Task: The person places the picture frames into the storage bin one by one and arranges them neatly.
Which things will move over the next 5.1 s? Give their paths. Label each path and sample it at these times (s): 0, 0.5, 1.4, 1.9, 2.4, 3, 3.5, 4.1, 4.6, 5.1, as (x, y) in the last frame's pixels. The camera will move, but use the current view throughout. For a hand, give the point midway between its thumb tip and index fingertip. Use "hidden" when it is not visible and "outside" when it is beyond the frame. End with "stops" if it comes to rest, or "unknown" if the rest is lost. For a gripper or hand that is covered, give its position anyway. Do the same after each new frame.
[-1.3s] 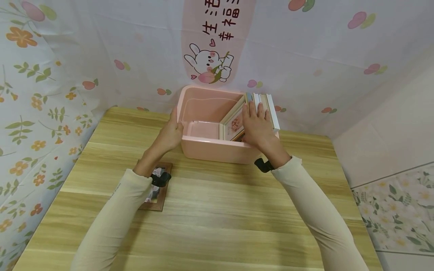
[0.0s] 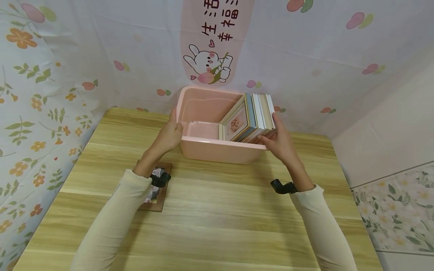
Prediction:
brown wooden picture frame with cat photo: (153, 190) (153, 190) (153, 190) (153, 190) (153, 190) (153, 190) (151, 187) (152, 187) (154, 182) (154, 164)
left hand: (181, 112) (181, 112) (180, 112) (179, 111) (170, 128) (162, 165) (165, 169) (164, 171) (165, 166) (164, 148)

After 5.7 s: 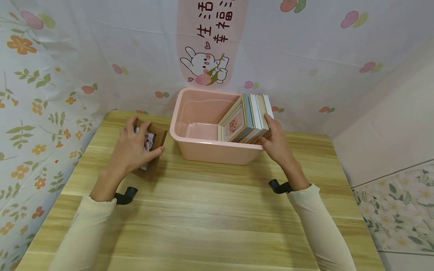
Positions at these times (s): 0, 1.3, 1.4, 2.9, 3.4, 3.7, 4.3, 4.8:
brown wooden picture frame with cat photo: (147, 149) (153, 118) (153, 117) (183, 86) (198, 81) (204, 84) (213, 94) (218, 100)
left hand: (159, 135) (163, 109) (163, 107) (191, 81) (206, 80) (213, 82) (223, 93) (229, 99)

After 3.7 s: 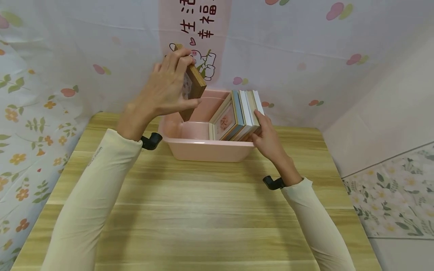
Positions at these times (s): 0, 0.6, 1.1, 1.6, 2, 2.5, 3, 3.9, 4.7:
brown wooden picture frame with cat photo: (189, 83) (198, 93) (205, 99) (206, 101) (208, 105) (210, 110) (212, 113) (212, 119) (214, 124)
left hand: (199, 80) (211, 91) (217, 97) (217, 101) (218, 105) (220, 110) (221, 113) (218, 117) (219, 121)

